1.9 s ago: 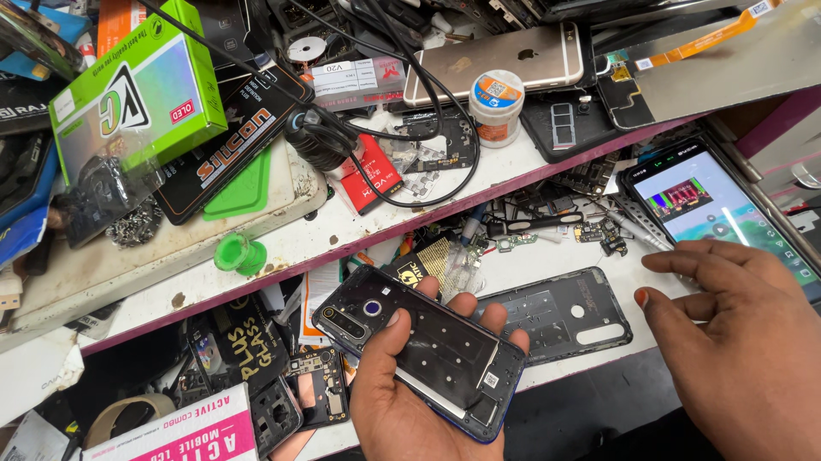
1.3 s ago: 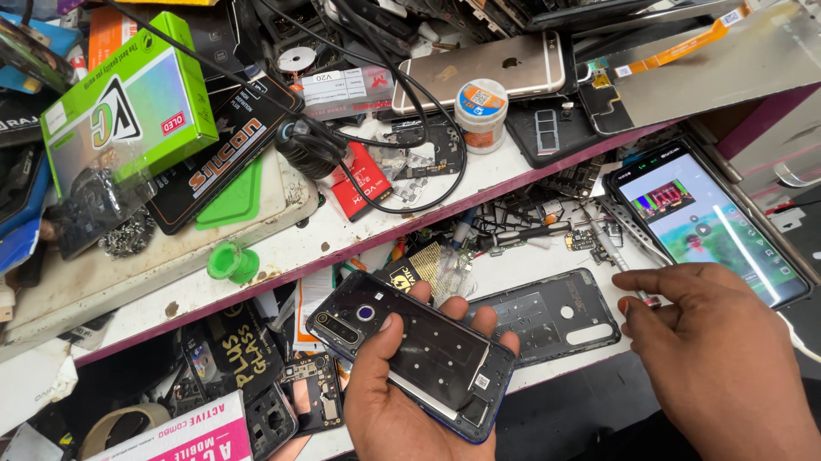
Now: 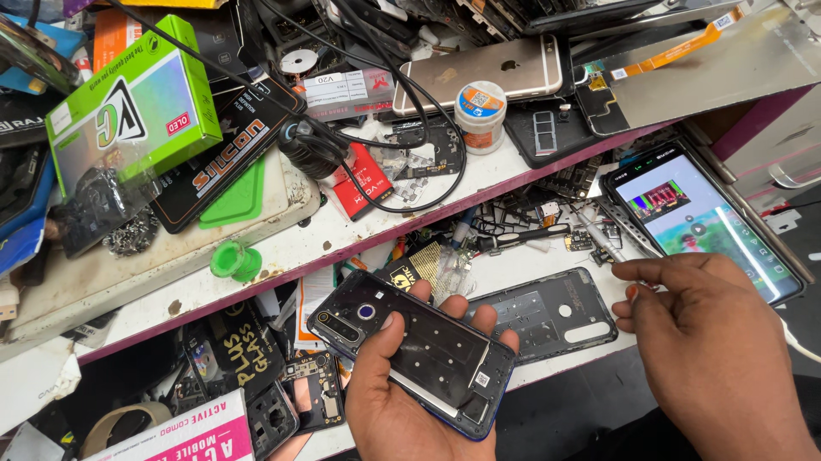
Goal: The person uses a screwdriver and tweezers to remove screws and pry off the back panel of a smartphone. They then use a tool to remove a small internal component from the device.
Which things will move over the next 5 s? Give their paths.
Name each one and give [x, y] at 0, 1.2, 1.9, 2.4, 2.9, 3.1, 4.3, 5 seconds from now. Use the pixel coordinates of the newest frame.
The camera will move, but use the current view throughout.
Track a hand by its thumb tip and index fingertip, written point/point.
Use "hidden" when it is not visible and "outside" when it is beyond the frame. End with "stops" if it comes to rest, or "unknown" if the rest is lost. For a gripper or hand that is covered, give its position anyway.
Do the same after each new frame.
blue smartphone without back cover: [412, 353] [413, 353] [409, 352] [414, 353] [472, 351] [474, 355] [460, 330] [435, 334]
smartphone with lit screen: [703, 222] [703, 222] [703, 222] [703, 222] [703, 222] [703, 222] [708, 221] [796, 203]
left hand: [387, 321]/[422, 295] [386, 320]/[423, 294] [386, 321]/[418, 291] [400, 324]/[424, 295] [461, 323]/[479, 297] [463, 327]/[480, 298] [437, 300]/[471, 271] [419, 307]/[452, 272]
right hand: [641, 296]/[628, 282] [652, 287]/[643, 269] [632, 290]/[627, 272] [649, 290]/[643, 273] [575, 363]/[574, 330] [569, 383]/[568, 346] [697, 318]/outside [776, 303]/outside

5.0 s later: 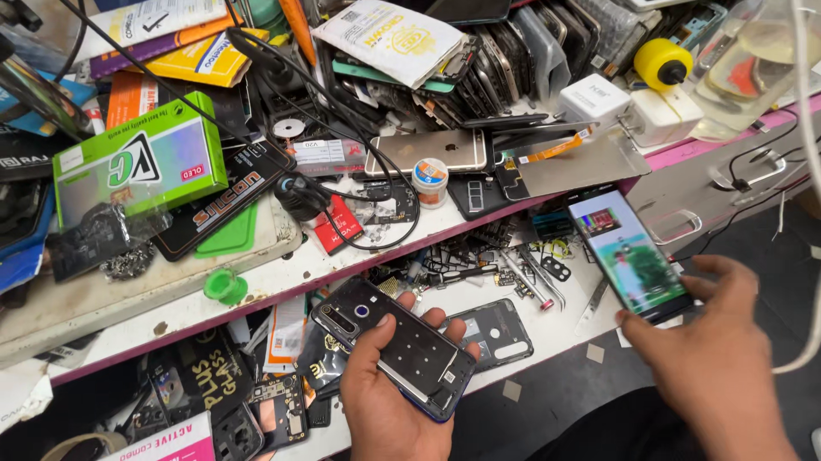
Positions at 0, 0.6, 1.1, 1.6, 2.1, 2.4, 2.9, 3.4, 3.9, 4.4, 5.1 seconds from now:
blue smartphone without back cover: [394, 348] [373, 348] [306, 352] [299, 350] [277, 354] [282, 353] [292, 350] [322, 352] [377, 364] [426, 365] [426, 353]
dark phone back cover: [478, 338] [478, 338] [468, 344] [492, 351] [500, 358] [477, 343] [483, 340] stops
smartphone with lit screen: [629, 254] [593, 258] [584, 266] stops
small metal pry blade: hidden hidden hidden hidden hidden hidden hidden hidden [561, 376] [550, 359] [505, 377]
left hand: [382, 325]/[407, 300] [368, 317]/[386, 302] [309, 320]/[321, 313] [308, 323]/[312, 316] [288, 324]/[289, 320] [295, 320]/[295, 316] [296, 316]/[307, 309] [325, 317]/[340, 314] [378, 335]/[394, 328] [430, 338]/[445, 327] [427, 333]/[441, 313]
right hand: [624, 320]/[714, 264] [600, 317]/[665, 259] [530, 371]/[532, 347] [557, 370]/[557, 362] [571, 375]/[567, 364] [540, 366]/[541, 357] [392, 451]/[389, 374] [405, 436]/[396, 406] [559, 393]/[557, 373] [547, 364]/[552, 356] [509, 398]/[515, 368]

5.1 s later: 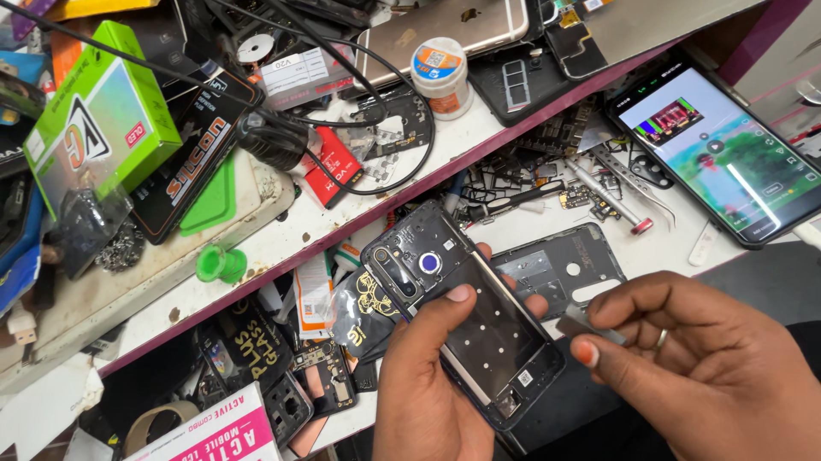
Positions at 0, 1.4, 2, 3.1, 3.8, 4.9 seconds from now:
blue smartphone without back cover: [463, 315] [554, 366] [538, 292] [437, 333] [436, 333] [463, 343]
small metal pry blade: [588, 327] [654, 373] hidden [567, 391] [565, 390] [542, 385]
left hand: [459, 292]/[484, 256] [559, 340]/[558, 301] [428, 289]/[400, 246] [334, 303]/[413, 283] [335, 298]/[413, 285] [373, 282]/[441, 289]
right hand: [594, 354]/[602, 314] [676, 283]/[617, 348] [613, 383]/[629, 375] [588, 400]/[588, 367] [587, 397]/[590, 362] [583, 392]/[570, 370]

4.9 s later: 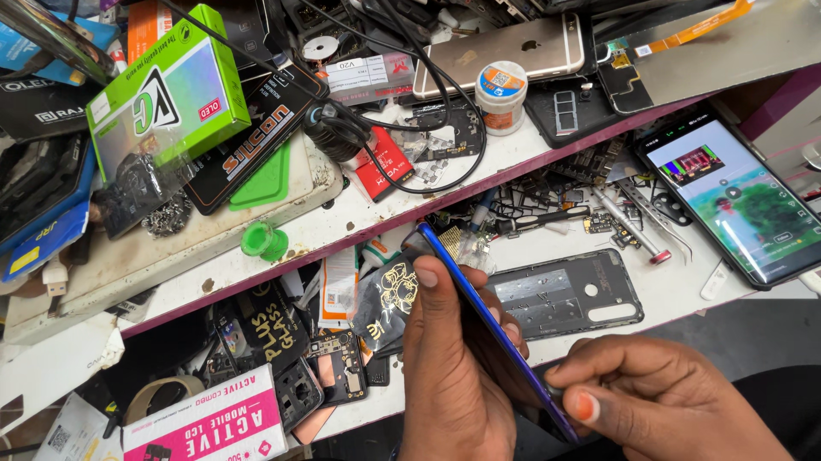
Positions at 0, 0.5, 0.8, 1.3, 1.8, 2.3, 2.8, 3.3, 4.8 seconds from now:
blue smartphone without back cover: [494, 333] [492, 307] [490, 306] [491, 301] [496, 297] [494, 299] [497, 293] [475, 297] [504, 322]
small metal pry blade: [552, 388] [630, 298] [590, 272] [590, 272] [590, 272] [590, 272] [590, 272] [590, 272] [599, 273]
left hand: [418, 268]/[473, 284] [464, 281]/[457, 245] [464, 286]/[459, 258] [481, 286]/[462, 244] [494, 284]/[487, 260] [480, 281]/[477, 251] [490, 280]/[487, 252] [461, 280]/[462, 255] [418, 267]/[460, 239]
right hand: [588, 400]/[576, 379] [646, 312]/[649, 293] [643, 309]/[650, 287] [580, 330]/[572, 305] [579, 331]/[563, 304] [595, 320]/[581, 298] [603, 320]/[576, 301] [616, 305]/[601, 297] [600, 289]/[624, 278]

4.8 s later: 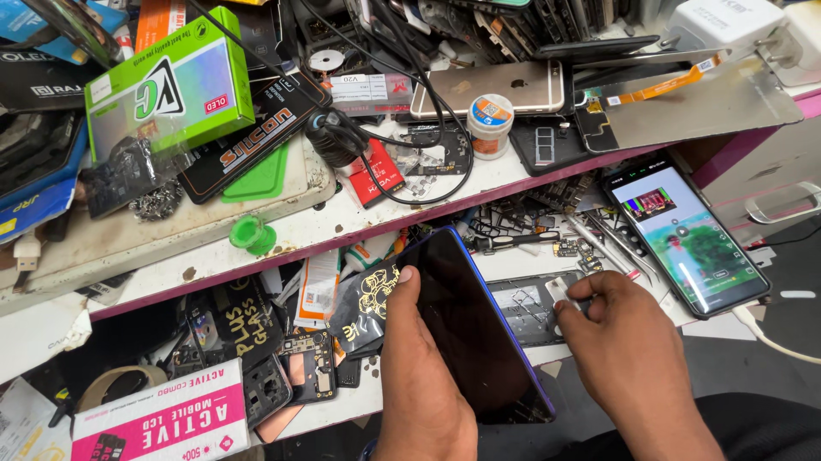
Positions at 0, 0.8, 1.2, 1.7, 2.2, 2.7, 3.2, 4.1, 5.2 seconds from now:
blue smartphone without back cover: [475, 327] [468, 322] [464, 319] [452, 314] [447, 308] [446, 304] [449, 310] [458, 313] [467, 311]
small metal pry blade: [559, 292] [551, 294] [566, 324] [549, 358] [533, 359] [531, 347] [533, 347] [538, 347] [543, 335]
left hand: [401, 269]/[440, 249] [402, 275]/[439, 264] [395, 272]/[425, 253] [380, 276]/[405, 257] [376, 273]/[402, 244] [375, 272]/[392, 256] [388, 282]/[429, 261] [393, 260]/[433, 247] [420, 263]/[438, 249]
right hand: [560, 308]/[580, 300] [549, 306]/[573, 322] [569, 344]/[588, 342] [557, 367]/[553, 348] [544, 372]/[540, 356] [545, 369]/[542, 353] [534, 372]/[542, 356] [540, 376]/[544, 353] [546, 359]/[549, 340]

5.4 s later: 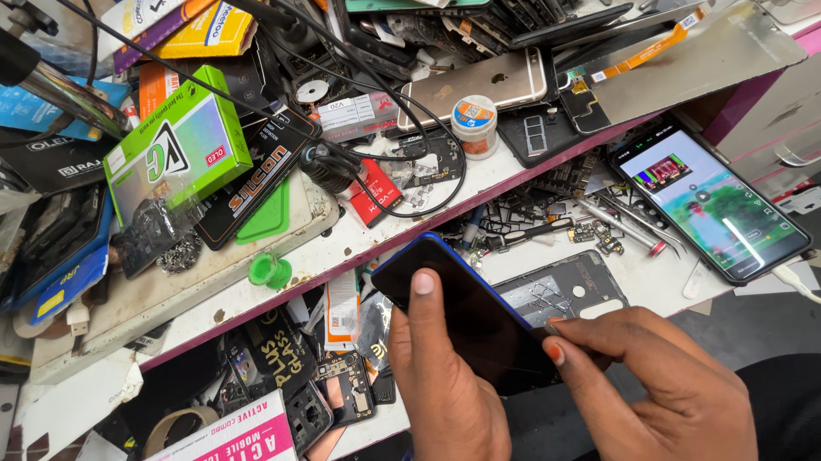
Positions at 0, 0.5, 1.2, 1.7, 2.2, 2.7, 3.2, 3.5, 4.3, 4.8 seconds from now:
blue smartphone without back cover: [470, 315] [478, 325] [484, 326] [479, 331] [492, 332] [521, 343] [512, 334] [517, 340] [526, 350] [517, 359]
small metal pry blade: [552, 329] [555, 325] [561, 320] [569, 323] [567, 319] [574, 311] [598, 312] [577, 306] [575, 311] [601, 302]
left hand: [420, 278]/[431, 251] [445, 290]/[461, 258] [450, 283]/[455, 257] [450, 283]/[451, 254] [481, 294]/[485, 263] [505, 298]/[513, 271] [496, 287]/[491, 266] [501, 289]/[490, 258] [526, 299]/[526, 265] [508, 290]/[520, 272]
right hand: [558, 350]/[560, 333] [555, 348]/[565, 329] [563, 334]/[571, 317] [570, 335]/[586, 320] [570, 336]/[585, 320] [576, 326]/[578, 305] [594, 318]/[612, 302] [585, 324]/[593, 299] [575, 326]/[579, 310] [616, 309]/[632, 292]

